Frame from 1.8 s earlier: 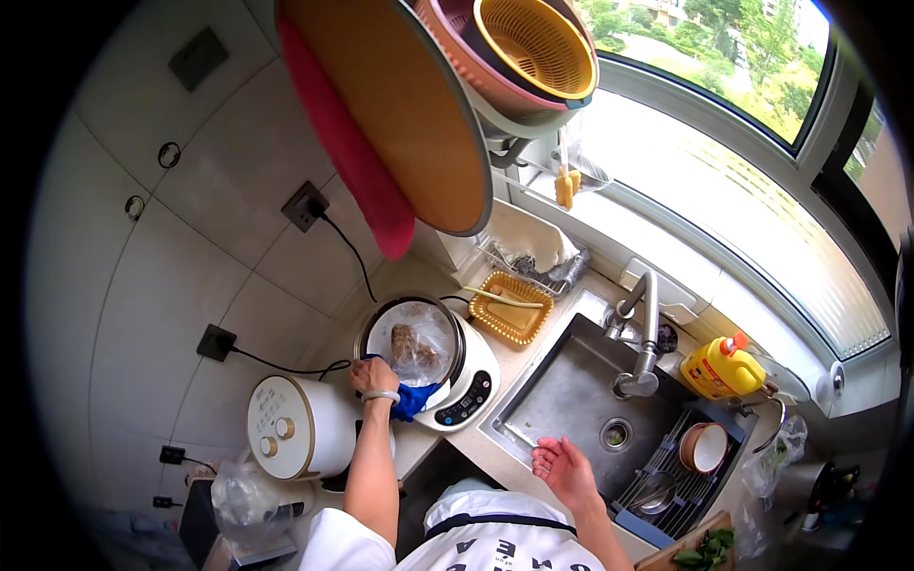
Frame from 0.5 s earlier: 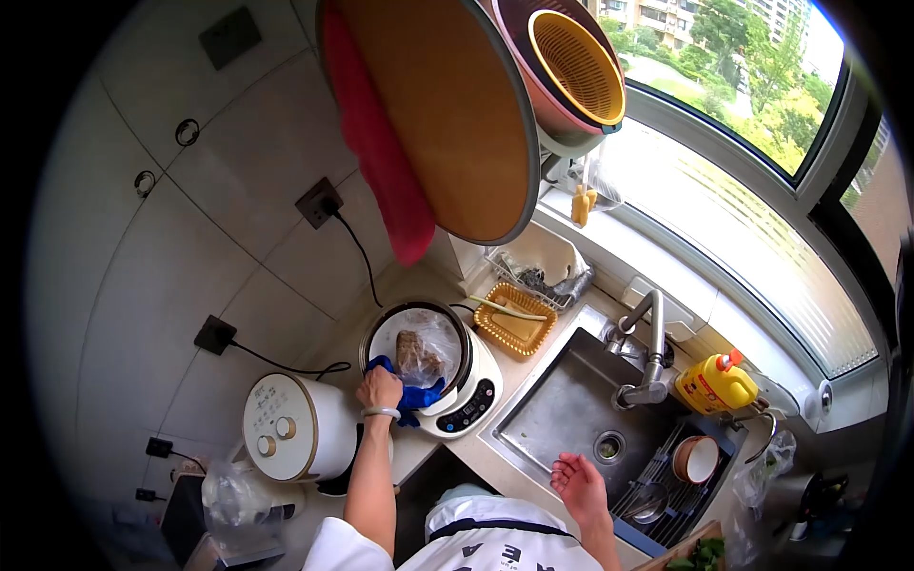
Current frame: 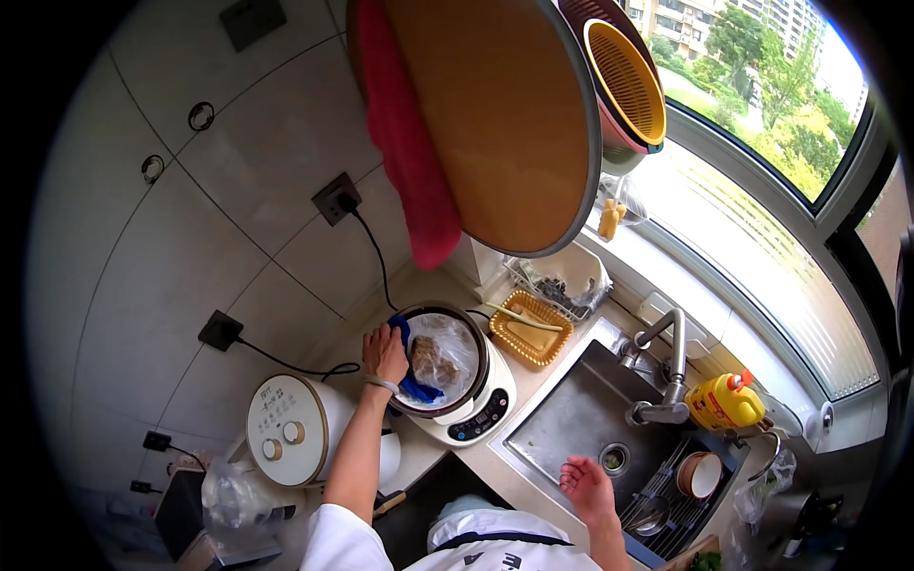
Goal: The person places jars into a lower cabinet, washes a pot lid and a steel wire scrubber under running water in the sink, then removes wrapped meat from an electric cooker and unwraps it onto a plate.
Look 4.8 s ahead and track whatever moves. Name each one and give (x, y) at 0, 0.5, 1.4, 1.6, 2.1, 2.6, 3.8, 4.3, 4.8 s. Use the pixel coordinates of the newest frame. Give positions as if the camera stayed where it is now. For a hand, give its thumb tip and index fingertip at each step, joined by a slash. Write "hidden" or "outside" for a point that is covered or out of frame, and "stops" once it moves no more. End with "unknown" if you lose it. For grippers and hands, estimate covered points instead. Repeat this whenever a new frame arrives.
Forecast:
blue cloth: (413, 378) (414, 380) (395, 382) (396, 379) (397, 381) (398, 395) (615, 570) (578, 532) (553, 518)
white floral plate with meat: (436, 358) (437, 359) (435, 357) (435, 356) (435, 356) (443, 355) (620, 557) stops
clear plastic wrap: (443, 351) (444, 351) (444, 350) (446, 348) (445, 348) (462, 346) (630, 560) stops
left hand: (397, 346)/(396, 336) (399, 351)/(395, 340) (394, 348)/(379, 337) (391, 342)/(380, 330) (393, 343)/(380, 327) (381, 347)/(373, 326) (595, 545)/(612, 528) (561, 519)/(568, 507) (545, 526)/(564, 518)
right hand: (591, 460)/(573, 463) (591, 464)/(573, 465) (590, 476)/(572, 477) (592, 471)/(574, 471) (587, 471)/(569, 473) (576, 458)/(553, 455) outside outside outside

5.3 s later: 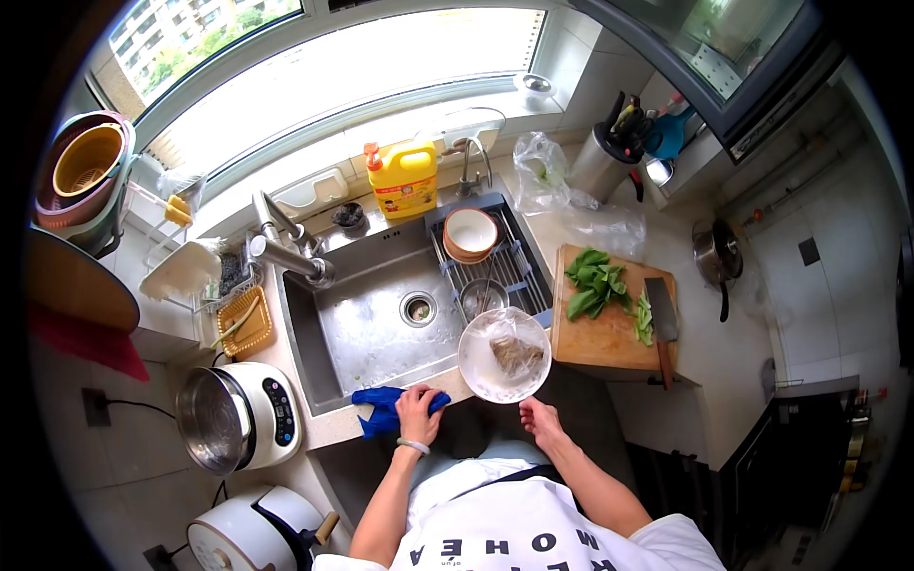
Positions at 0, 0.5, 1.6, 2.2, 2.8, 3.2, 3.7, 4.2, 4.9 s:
blue cloth: (387, 407) (410, 406) stops
clear plastic wrap: (513, 347) (513, 347) (513, 345) (509, 329) (497, 307) (506, 298) (489, 302) (481, 306) (407, 296)
left hand: (442, 409)/(439, 393) (482, 405)/(485, 406) (522, 343)/(514, 347) (476, 342)/(473, 332) (461, 310)/(460, 311) (474, 286)/(471, 287) (455, 285)/(454, 288) (443, 292)/(444, 295) (388, 271)/(390, 271)
right hand: (521, 403)/(523, 410) (536, 385)/(535, 391) (534, 368)/(540, 366) (546, 304)/(547, 301) (531, 272)/(529, 269) (540, 274)/(539, 266) (550, 383)/(550, 385) (533, 383)/(534, 387) (543, 378)/(545, 382)

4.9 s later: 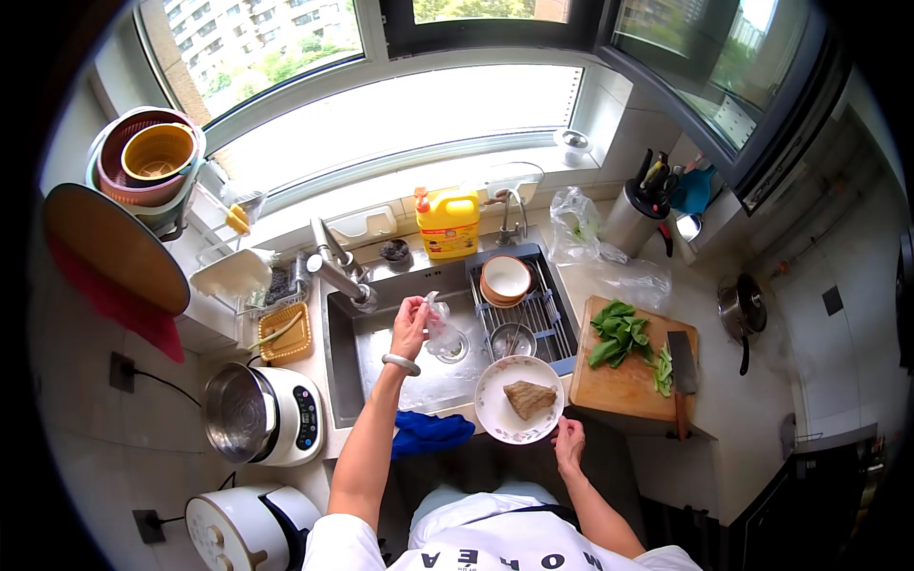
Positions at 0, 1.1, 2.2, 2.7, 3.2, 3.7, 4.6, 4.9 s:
clear plastic wrap: (441, 330) (402, 347) (449, 348) (435, 325) (470, 303) (572, 246) (587, 220) hidden
left hand: (426, 304)/(428, 304) (397, 355)/(378, 333) (438, 334)/(442, 322) (426, 336)/(432, 317) (462, 318)/(466, 309) (567, 249)/(562, 246) (599, 238)/(593, 220) (547, 266)/(542, 259)
right hand: (559, 419)/(562, 424) (425, 357)/(414, 336) (468, 326)/(448, 327) (472, 330)/(450, 333) (518, 306)/(505, 307) (594, 228)/(596, 226) (615, 227)/(614, 230) (627, 264)/(630, 259)

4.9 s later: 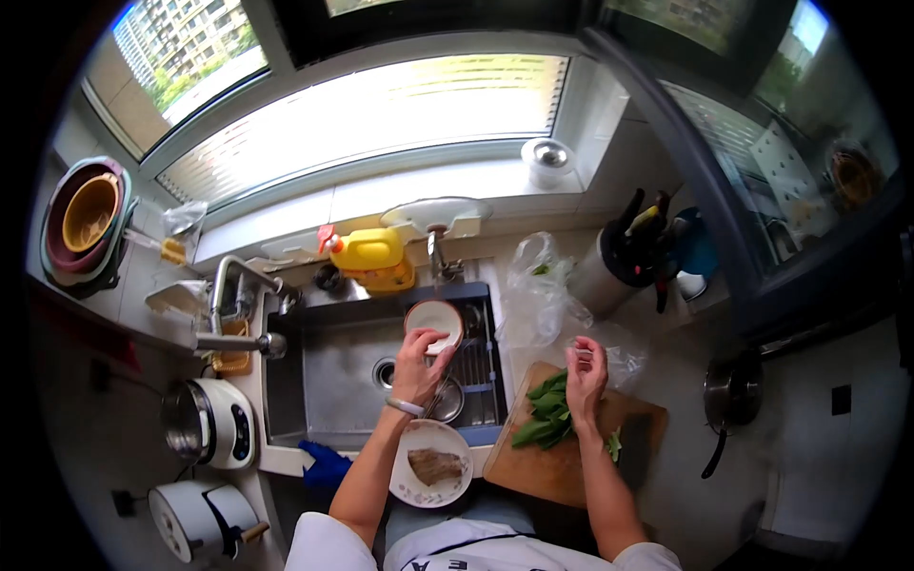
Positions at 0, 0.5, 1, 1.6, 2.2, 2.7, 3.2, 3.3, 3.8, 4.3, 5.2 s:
blue cloth: (326, 467) (341, 476) (323, 523) (277, 465) (262, 457) (263, 431) (132, 464) (136, 448) (256, 389) (307, 391) (315, 445)
left hand: (450, 349)/(446, 338) (348, 483)/(342, 466) (314, 520)/(319, 517) (277, 483)/(260, 459) (250, 474)/(253, 444) (260, 436)/(255, 415) (121, 441)/(152, 482) (123, 435)/(148, 466) (253, 347)/(263, 360) (285, 355)/(296, 361) (318, 434)/(317, 424)
right hand: (572, 350)/(579, 342) (492, 468)/(493, 461) (346, 530)/(337, 508) (306, 465)/(301, 442) (263, 473)/(268, 466) (263, 443)/(265, 425) (173, 504)/(173, 520) (171, 482)/(172, 493) (260, 416)/(266, 412) (313, 397)/(315, 388) (366, 442)/(370, 433)

